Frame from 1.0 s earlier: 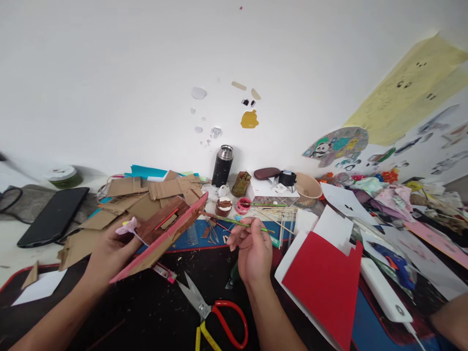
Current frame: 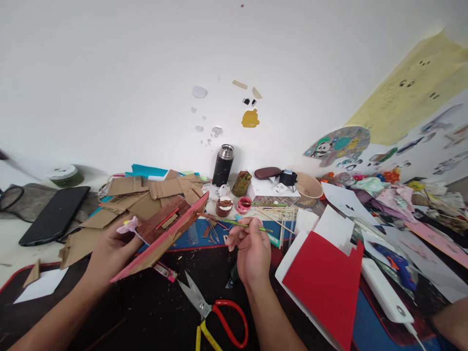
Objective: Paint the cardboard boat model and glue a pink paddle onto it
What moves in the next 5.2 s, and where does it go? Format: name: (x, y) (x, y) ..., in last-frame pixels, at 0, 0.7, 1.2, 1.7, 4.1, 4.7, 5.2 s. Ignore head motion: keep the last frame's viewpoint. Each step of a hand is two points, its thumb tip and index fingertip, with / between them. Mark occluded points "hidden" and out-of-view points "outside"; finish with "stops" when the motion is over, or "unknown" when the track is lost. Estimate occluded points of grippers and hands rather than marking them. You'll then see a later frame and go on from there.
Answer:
green-handled paintbrush: (235, 223) (223, 229) (233, 224) (218, 234) (240, 219) (244, 219) (240, 222)
right hand: (255, 217)/(240, 222) (247, 221)/(231, 229) (253, 218)/(237, 224) (243, 223)/(226, 233) (261, 214)/(248, 220) (263, 214)/(250, 219) (260, 216)/(245, 222)

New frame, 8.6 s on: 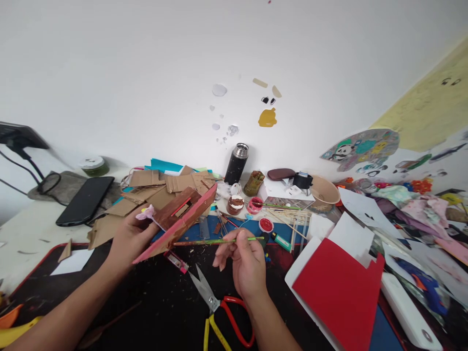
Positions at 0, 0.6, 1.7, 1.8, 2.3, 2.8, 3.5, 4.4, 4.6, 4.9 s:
green-handled paintbrush: (217, 242) (245, 226) (236, 227) (235, 227) (222, 235) (216, 242) (228, 233) (231, 231) (228, 233) (219, 240)
right hand: (243, 230)/(226, 240) (264, 221)/(248, 226) (258, 222)/(242, 228) (257, 222)/(241, 229) (247, 227)/(230, 236) (240, 230)/(224, 241) (252, 227)/(235, 234) (254, 224)/(238, 231) (251, 226)/(235, 234) (243, 230)/(227, 240)

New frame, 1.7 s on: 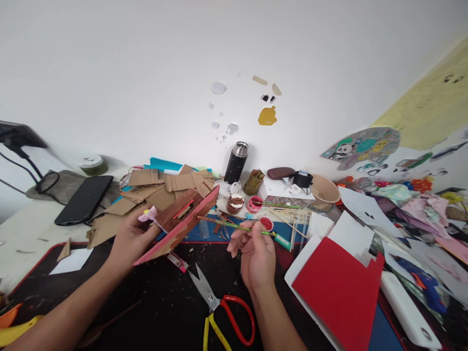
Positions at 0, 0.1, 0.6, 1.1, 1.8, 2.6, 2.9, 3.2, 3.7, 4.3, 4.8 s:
green-handled paintbrush: (235, 226) (235, 226) (222, 234) (215, 241) (228, 232) (231, 231) (227, 232) (218, 240) (210, 246) (224, 235) (220, 238)
right hand: (257, 221)/(242, 227) (256, 221)/(240, 228) (246, 226)/(230, 236) (240, 229)/(223, 240) (251, 226)/(235, 233) (253, 223)/(238, 231) (250, 225)/(234, 233) (242, 229)/(226, 239) (234, 233)/(218, 245) (247, 226)/(233, 235) (244, 228)/(229, 238)

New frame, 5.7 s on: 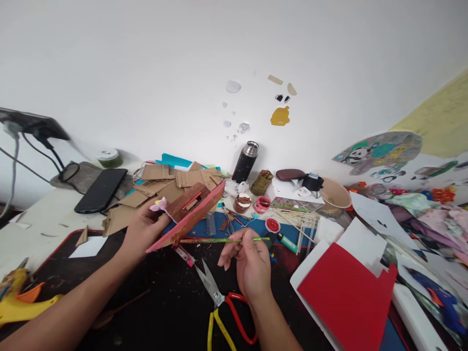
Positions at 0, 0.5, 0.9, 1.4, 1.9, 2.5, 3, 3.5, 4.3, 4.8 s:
green-handled paintbrush: (223, 241) (232, 233) (220, 242) (230, 235) (226, 237) (212, 247) (224, 239) (214, 246) (215, 246) (219, 242)
right hand: (249, 230)/(233, 240) (255, 226)/(239, 234) (244, 231)/(227, 242) (254, 226)/(238, 235) (251, 228)/(234, 236) (237, 234)/(220, 246) (247, 229)/(231, 239) (238, 235)/(221, 246) (239, 235)/(222, 246) (243, 232)/(225, 243)

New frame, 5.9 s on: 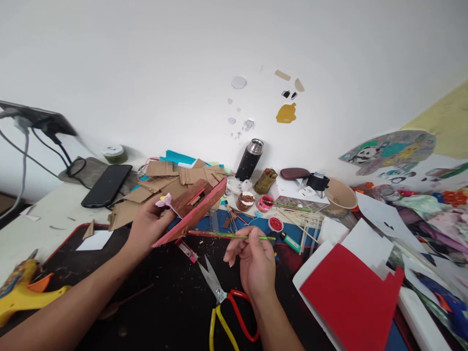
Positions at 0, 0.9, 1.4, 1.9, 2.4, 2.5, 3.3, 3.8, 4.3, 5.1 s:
green-handled paintbrush: (230, 235) (222, 241) (234, 233) (222, 241) (223, 240) (222, 241) (222, 241) (209, 252) (217, 246) (237, 231)
right hand: (254, 227)/(237, 236) (247, 230)/(230, 241) (257, 226)/(241, 234) (247, 232)/(229, 242) (246, 231)/(229, 241) (245, 232)/(227, 242) (245, 233)/(228, 242) (235, 237)/(217, 252) (243, 233)/(226, 245) (263, 223)/(246, 230)

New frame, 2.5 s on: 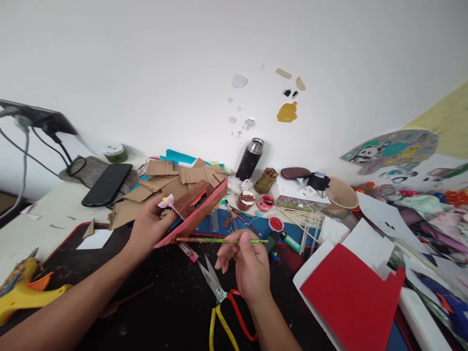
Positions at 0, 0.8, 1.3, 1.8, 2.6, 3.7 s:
green-handled paintbrush: (222, 241) (221, 240) (209, 251) (216, 245) (237, 231) (266, 220)
right hand: (244, 232)/(227, 241) (245, 232)/(228, 241) (234, 237)/(217, 251) (243, 233)/(225, 244) (263, 222)/(246, 230) (289, 217)/(273, 221)

